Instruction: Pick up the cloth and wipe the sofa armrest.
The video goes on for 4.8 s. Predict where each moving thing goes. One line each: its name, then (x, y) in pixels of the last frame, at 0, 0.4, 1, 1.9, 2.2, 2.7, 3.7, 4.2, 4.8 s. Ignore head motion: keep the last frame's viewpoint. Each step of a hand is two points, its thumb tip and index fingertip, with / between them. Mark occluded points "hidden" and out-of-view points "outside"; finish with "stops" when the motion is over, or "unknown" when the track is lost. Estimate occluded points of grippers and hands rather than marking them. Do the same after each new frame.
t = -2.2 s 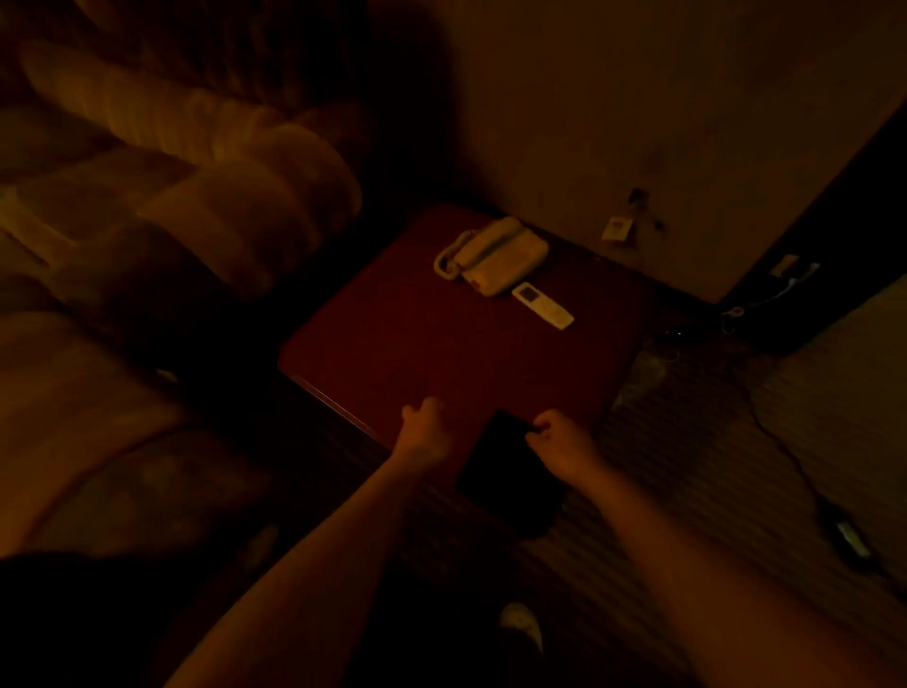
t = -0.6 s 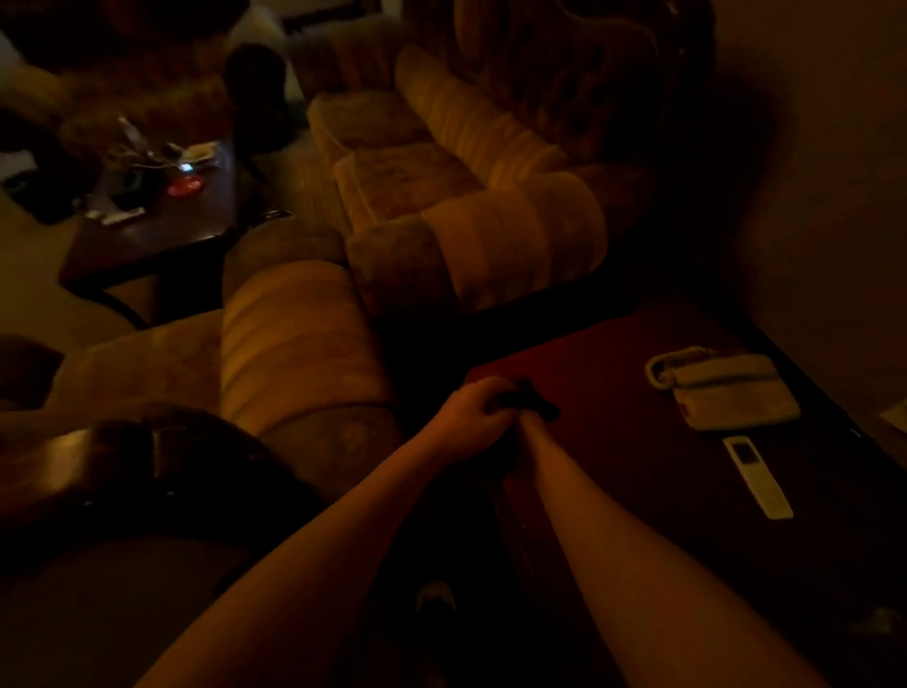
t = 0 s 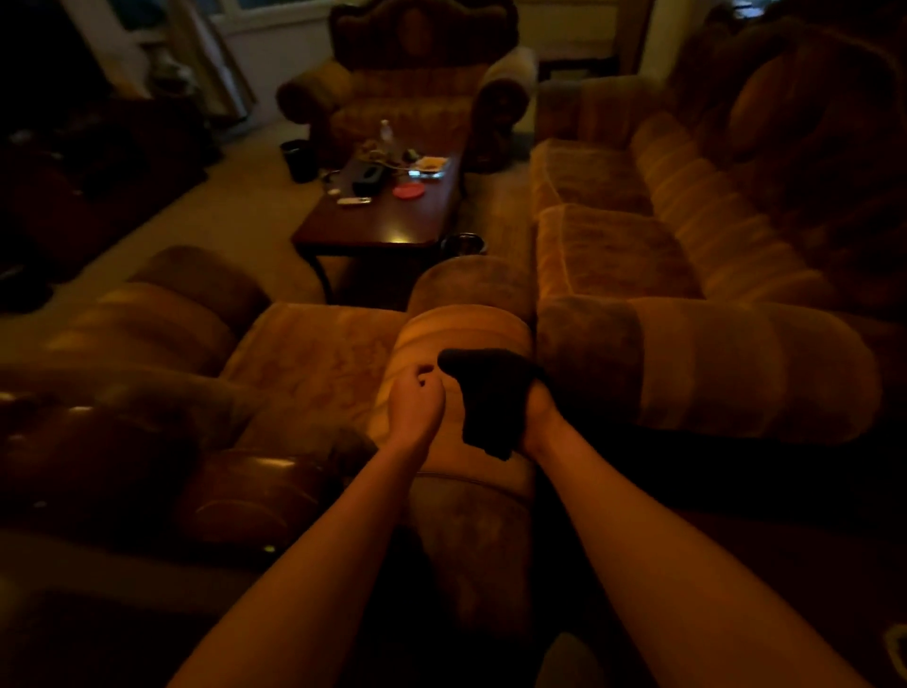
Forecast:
black cleaning cloth: (492, 394) (409, 420) (267, 465) (271, 501) (225, 513) (229, 511) (205, 484) (254, 494) (294, 482)

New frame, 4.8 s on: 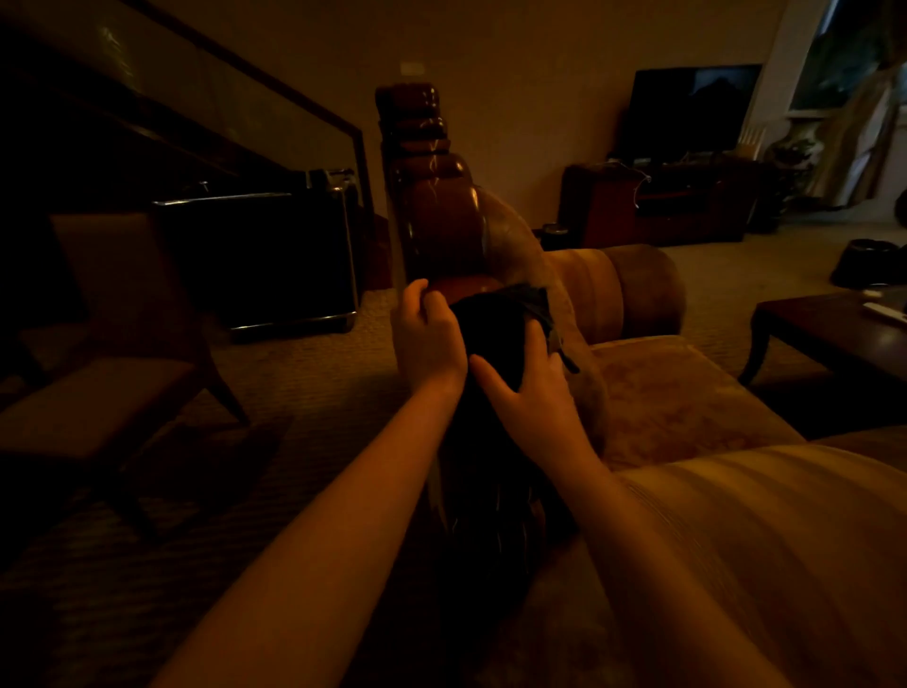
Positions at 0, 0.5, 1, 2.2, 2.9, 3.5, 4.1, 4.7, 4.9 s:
black cleaning cloth: (506, 338) (485, 293) (470, 283) (443, 317) (478, 340) (482, 335) (505, 351) (525, 322) (518, 398)
left hand: (427, 292)/(420, 276) (419, 293)/(412, 275) (422, 285)/(417, 267) (365, 321)/(382, 317) (412, 333)/(409, 311) (408, 318)/(414, 306) (414, 312)/(421, 295) (405, 321)/(411, 302) (400, 326)/(415, 314)
right hand: (471, 359)/(527, 313) (458, 285)/(485, 266) (449, 274)/(463, 268) (406, 354)/(405, 298) (424, 356)/(447, 294) (442, 346)/(444, 300) (490, 360)/(528, 320) (527, 308)/(516, 314) (480, 407)/(544, 374)

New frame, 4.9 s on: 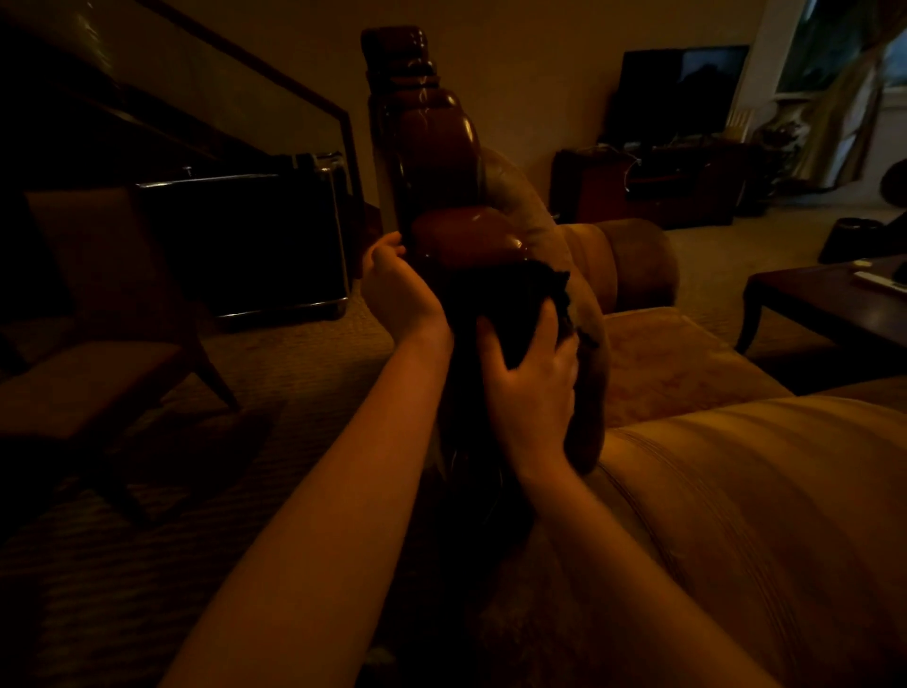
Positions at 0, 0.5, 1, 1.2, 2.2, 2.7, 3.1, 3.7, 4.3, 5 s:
black cleaning cloth: (516, 315) (517, 257) (501, 305) (503, 364) (446, 352) (467, 433) (522, 331) (557, 343) (548, 412) (551, 392)
left hand: (390, 247)/(406, 235) (400, 255)/(411, 255) (378, 328)/(409, 334) (364, 347)/(396, 351) (355, 371)/(389, 378) (352, 376)/(389, 381) (412, 364)/(437, 363) (425, 387)/(433, 368) (431, 383)/(437, 369) (434, 379)/(433, 363)
right hand: (475, 320)/(543, 293) (502, 252)/(537, 244) (416, 335)/(489, 270) (426, 383)/(473, 327) (432, 388)/(417, 356) (440, 494)/(425, 485) (480, 344)/(520, 295) (534, 356)/(564, 328) (493, 440)/(553, 394) (509, 390)/(553, 353)

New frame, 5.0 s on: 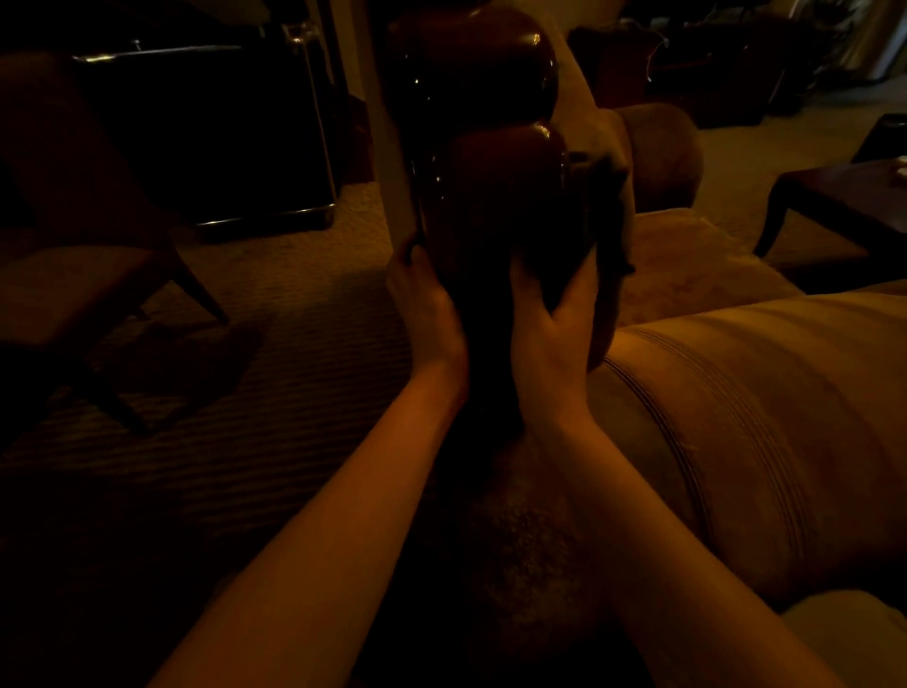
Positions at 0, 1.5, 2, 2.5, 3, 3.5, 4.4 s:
black cleaning cloth: (567, 255) (539, 340) (556, 337) (555, 317) (525, 344) (537, 404) (415, 340)
left hand: (422, 248)/(421, 233) (409, 308)/(425, 300) (418, 309)/(411, 301) (420, 303)/(418, 299) (437, 299)/(425, 294) (432, 385)/(432, 377) (384, 392)/(411, 396)
right hand: (516, 249)/(571, 209) (510, 326)/(531, 299) (563, 282)/(549, 284) (555, 249)/(549, 261) (467, 340)/(559, 295) (524, 406)/(543, 366) (423, 342)/(395, 312)

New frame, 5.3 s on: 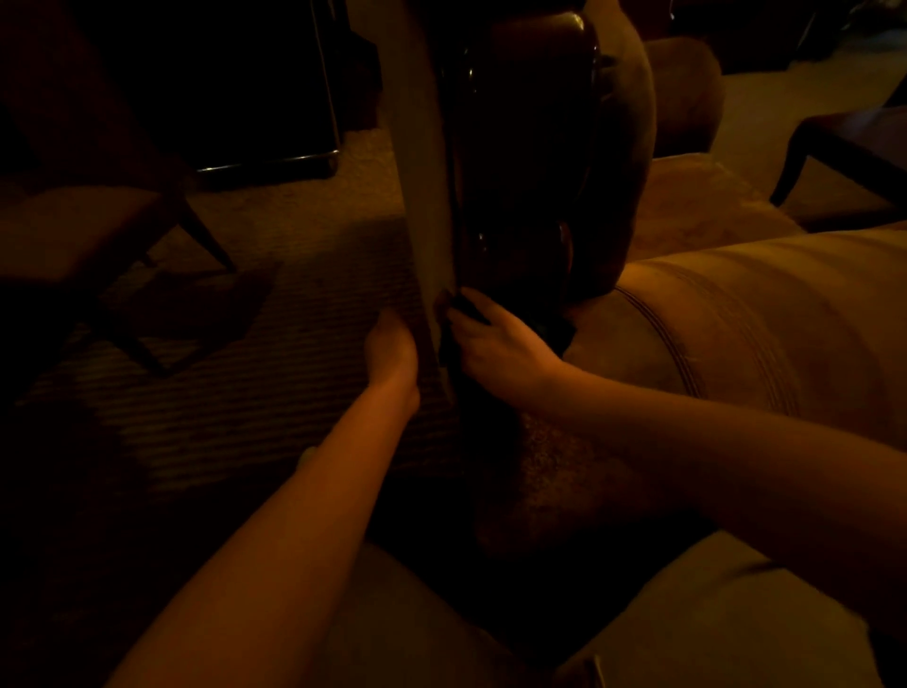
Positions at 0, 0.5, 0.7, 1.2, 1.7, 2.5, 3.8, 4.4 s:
black cleaning cloth: (499, 329) (603, 327) (612, 295) (561, 292) (494, 265) (557, 313) (581, 301) (559, 64)
left hand: (390, 308)/(418, 311) (449, 298)/(475, 300) (455, 305)/(470, 293) (471, 308)/(469, 293) (463, 324)/(468, 318) (507, 313)/(491, 298) (659, 197)/(660, 189) outside
right hand: (494, 358)/(478, 348) (609, 322)/(608, 318) (624, 228)/(600, 262) (543, 246)/(564, 254) (481, 274)/(495, 269) (584, 263)/(572, 270) (585, 284)/(562, 275) (569, 52)/(551, 74)

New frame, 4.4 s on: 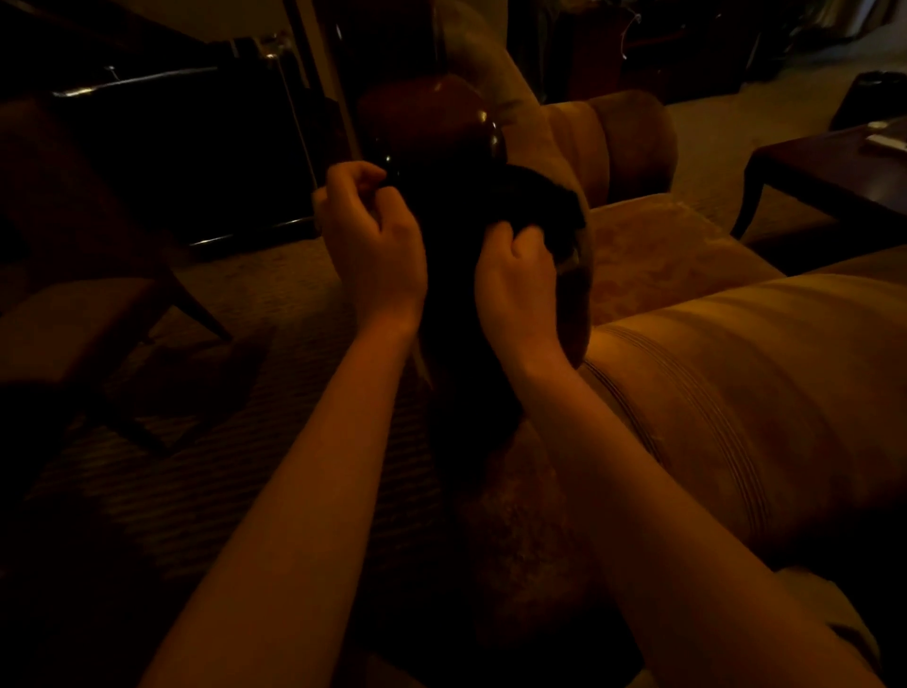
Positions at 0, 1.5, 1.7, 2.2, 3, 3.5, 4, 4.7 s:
black cleaning cloth: (489, 234) (455, 145) (425, 138) (439, 168) (433, 112) (463, 117) (434, 40) outside
left hand: (382, 195)/(387, 182) (294, 189)/(289, 152) (287, 163)/(292, 134) (301, 171)/(310, 146) (360, 92)/(368, 66) (450, 43)/(469, 68) outside outside
right hand: (496, 224)/(481, 247) (374, 163)/(402, 163) (348, 123)/(361, 90) (377, 219)/(379, 211) (369, 113)/(408, 72) (429, 81)/(476, 69) outside outside

